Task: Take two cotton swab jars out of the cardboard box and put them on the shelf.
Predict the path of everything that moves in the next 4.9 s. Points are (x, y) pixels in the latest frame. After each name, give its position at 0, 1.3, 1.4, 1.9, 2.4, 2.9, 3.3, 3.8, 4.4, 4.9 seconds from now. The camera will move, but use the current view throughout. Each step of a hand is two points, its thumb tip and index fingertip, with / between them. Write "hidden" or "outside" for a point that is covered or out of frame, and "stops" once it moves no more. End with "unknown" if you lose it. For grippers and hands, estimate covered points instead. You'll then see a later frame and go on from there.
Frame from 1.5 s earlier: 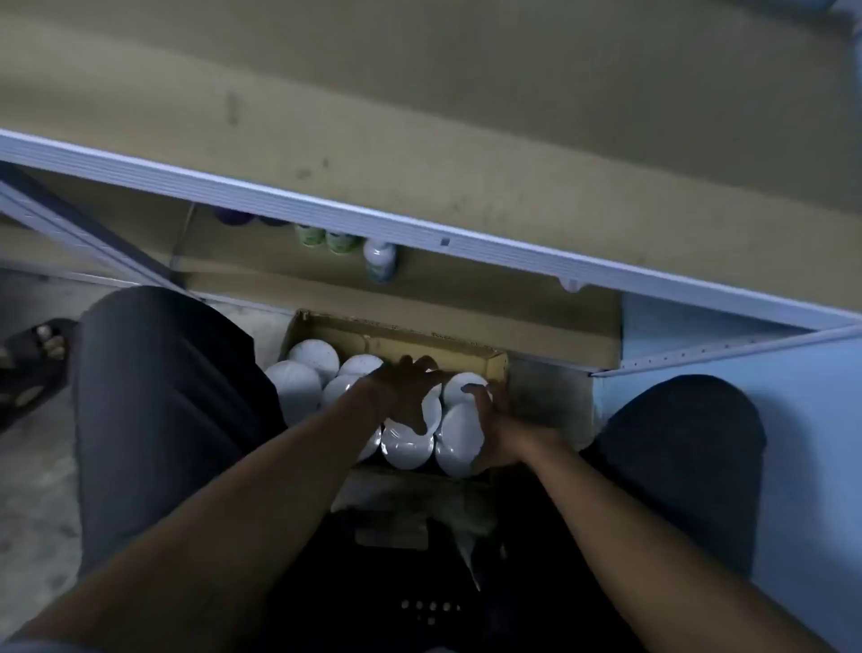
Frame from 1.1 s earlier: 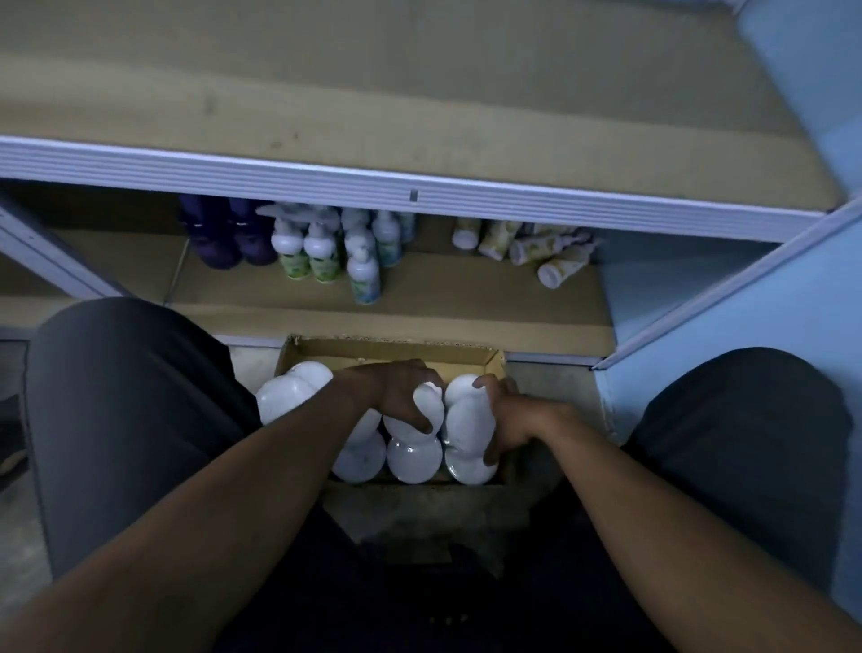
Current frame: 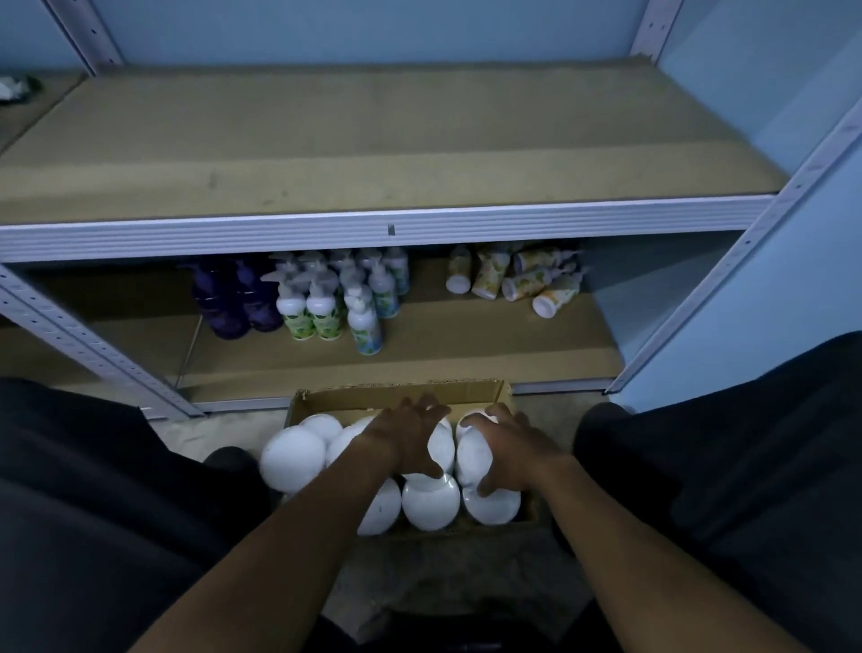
white cotton swab jar: (428, 448) (426, 375) (426, 356) (451, 166) (480, 139) (490, 146) (489, 150) (529, 124) (559, 85) (568, 66)
white cotton swab jar: (478, 451) (492, 369) (499, 348) (564, 159) (574, 136) (581, 148) (575, 154) (608, 126) (627, 86) (631, 64)
left hand: (440, 472)/(447, 405) (444, 398)/(438, 334) (449, 374)/(443, 299) (492, 152)/(498, 66) (516, 121)/(519, 55) (529, 142)/(531, 72) (516, 144)/(528, 79) (553, 112)/(564, 62) (582, 75)/(586, 28) (591, 57)/(592, 14)
right hand: (477, 494)/(465, 424) (484, 391)/(478, 307) (490, 371)/(484, 282) (560, 139)/(549, 46) (563, 117)/(563, 58) (554, 140)/(561, 74) (587, 127)/(563, 81) (617, 114)/(595, 62) (630, 78)/(619, 30) (628, 60)/(621, 16)

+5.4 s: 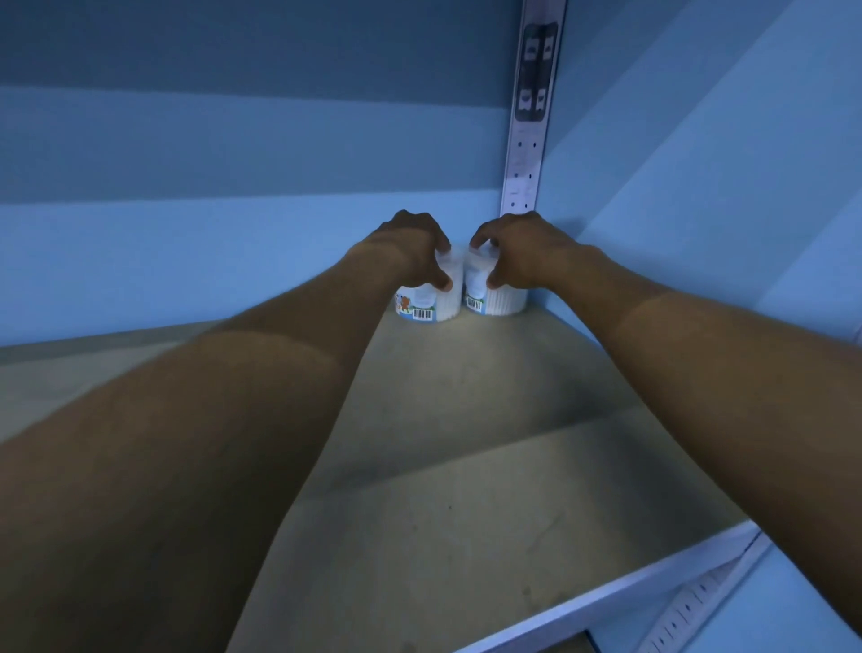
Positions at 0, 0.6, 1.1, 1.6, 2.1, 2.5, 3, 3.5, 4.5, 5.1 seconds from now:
left hand: (452, 284)/(445, 243) (453, 276)/(445, 237) (448, 298)/(430, 207) (393, 444)/(374, 283) outside outside outside outside outside unknown
right hand: (489, 283)/(474, 242) (488, 277)/(473, 233) (507, 307)/(497, 222) (486, 421)/(466, 283) outside outside outside outside outside outside

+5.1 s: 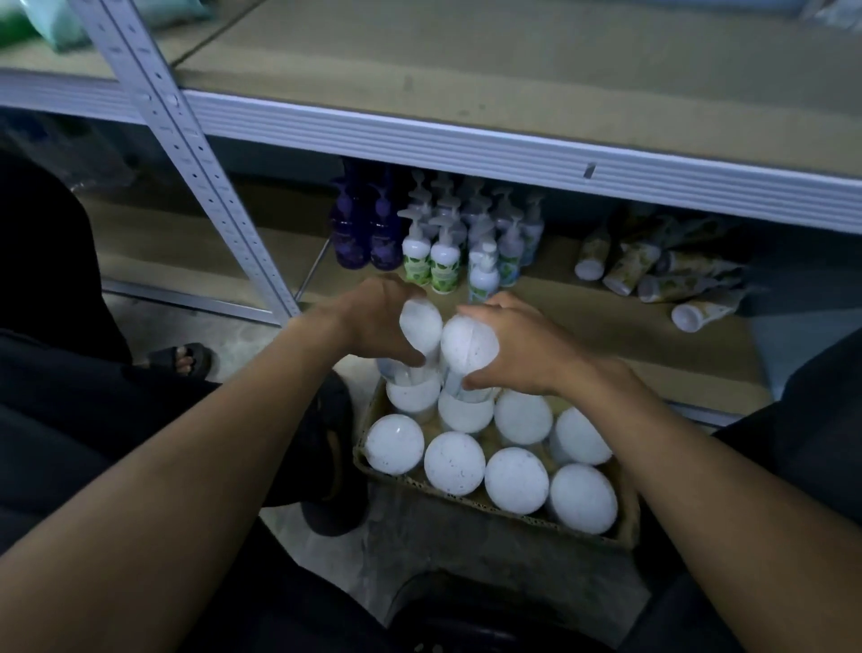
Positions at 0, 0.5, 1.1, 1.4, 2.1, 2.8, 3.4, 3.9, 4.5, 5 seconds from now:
white cotton swab jar: (409, 341) (451, 264) (638, 50) (680, 36) (679, 66) (672, 66) (684, 38) (686, 22) outside outside
white cotton swab jar: (470, 354) (545, 279) (778, 77) (811, 59) (795, 85) (782, 72) (777, 40) (774, 20) (775, 1) outside
left hand: (422, 361)/(423, 294) (489, 279)/(475, 224) (743, 18)/outside outside (758, 59)/outside (713, 43)/outside (732, 7)/outside outside outside outside
right hand: (462, 383)/(460, 302) (533, 297)/(530, 196) (783, 46)/outside (822, 13)/outside (822, 79)/outside (850, 51)/outside (833, 15)/outside outside outside outside

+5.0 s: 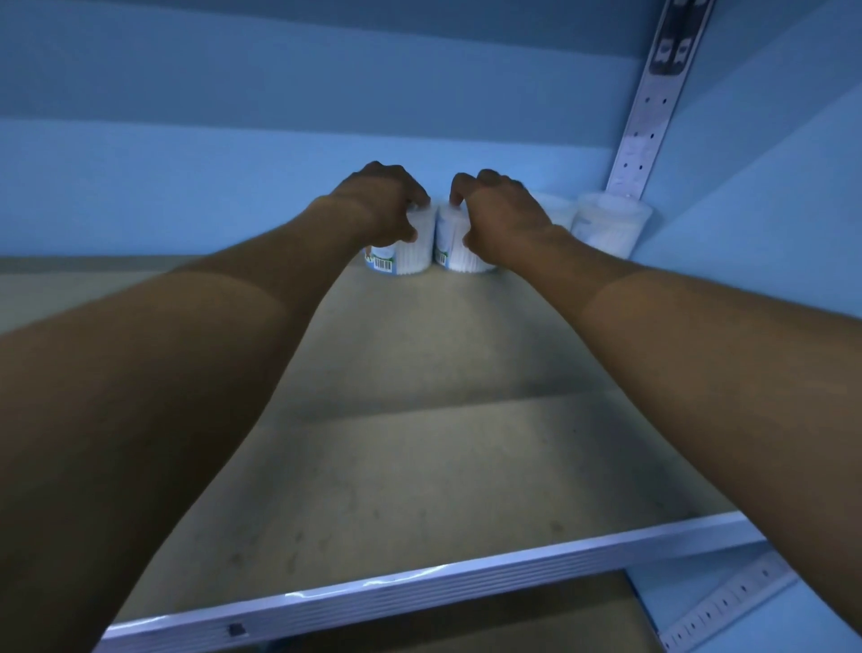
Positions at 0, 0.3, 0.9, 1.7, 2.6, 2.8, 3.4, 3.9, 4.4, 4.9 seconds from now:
left hand: (414, 227)/(423, 188) (414, 226)/(423, 187) (411, 261)/(401, 209) (300, 606)/(317, 481) outside outside outside outside outside outside
right hand: (484, 228)/(462, 202) (481, 229)/(463, 200) (454, 263)/(457, 206) (446, 616)/(422, 476) outside outside outside outside outside outside

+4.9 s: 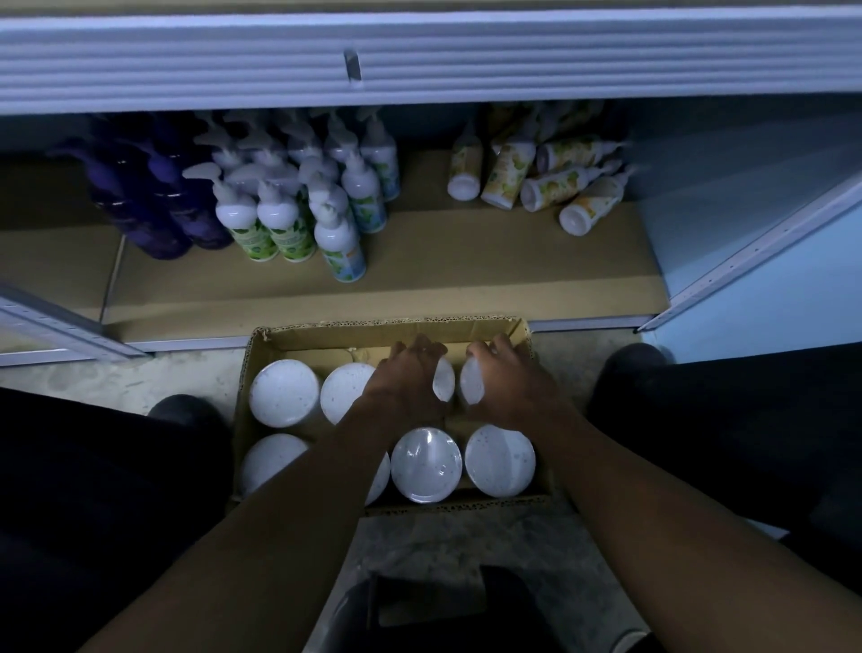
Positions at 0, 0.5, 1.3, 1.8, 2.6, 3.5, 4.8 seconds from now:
white cotton swab jar: (428, 381) (415, 360) (358, 169) outside outside outside outside
white cotton swab jar: (485, 381) (488, 351) (585, 158) outside outside outside outside
left hand: (453, 405)/(442, 349) (440, 377)/(437, 309) (462, 176)/outside unknown
right hand: (459, 409)/(471, 354) (481, 377)/(471, 300) (577, 182)/outside outside outside outside outside

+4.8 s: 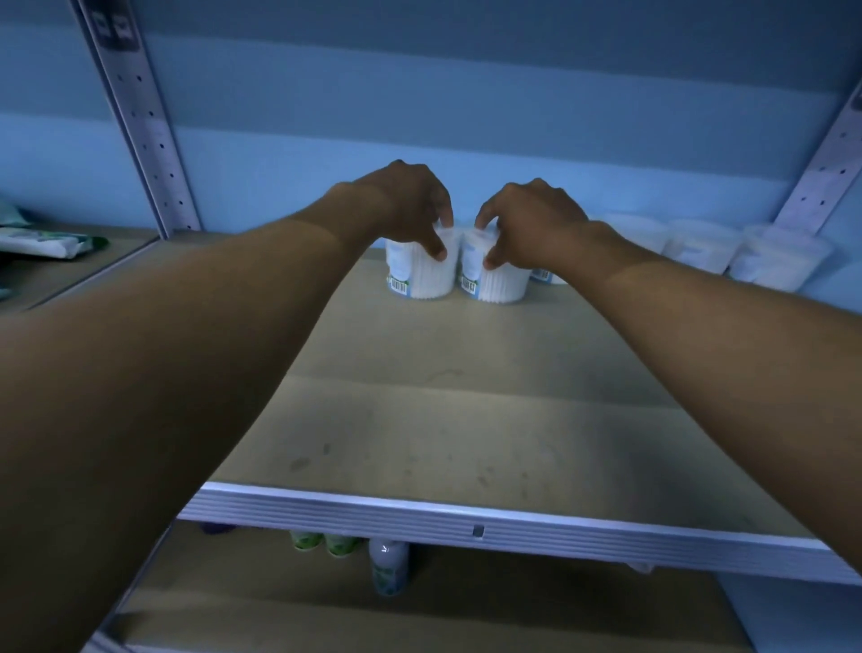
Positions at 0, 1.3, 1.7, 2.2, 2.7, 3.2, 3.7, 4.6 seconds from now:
white cotton swab jar: (422, 261) (426, 239) (426, 240) (426, 240) (426, 240) (426, 240) (426, 240) hidden
white cotton swab jar: (494, 265) (490, 245) (490, 244) (490, 244) (490, 244) (490, 244) (490, 244) hidden
left hand: (448, 254)/(447, 224) (449, 232)/(447, 208) (448, 253)/(445, 197) (446, 304)/(446, 244) (496, 438)/(495, 342) outside/(528, 551) outside outside
right hand: (483, 264)/(481, 220) (481, 241)/(481, 203) (477, 246)/(479, 192) (497, 292)/(496, 229) (541, 448)/(535, 345) outside/(595, 584) outside outside

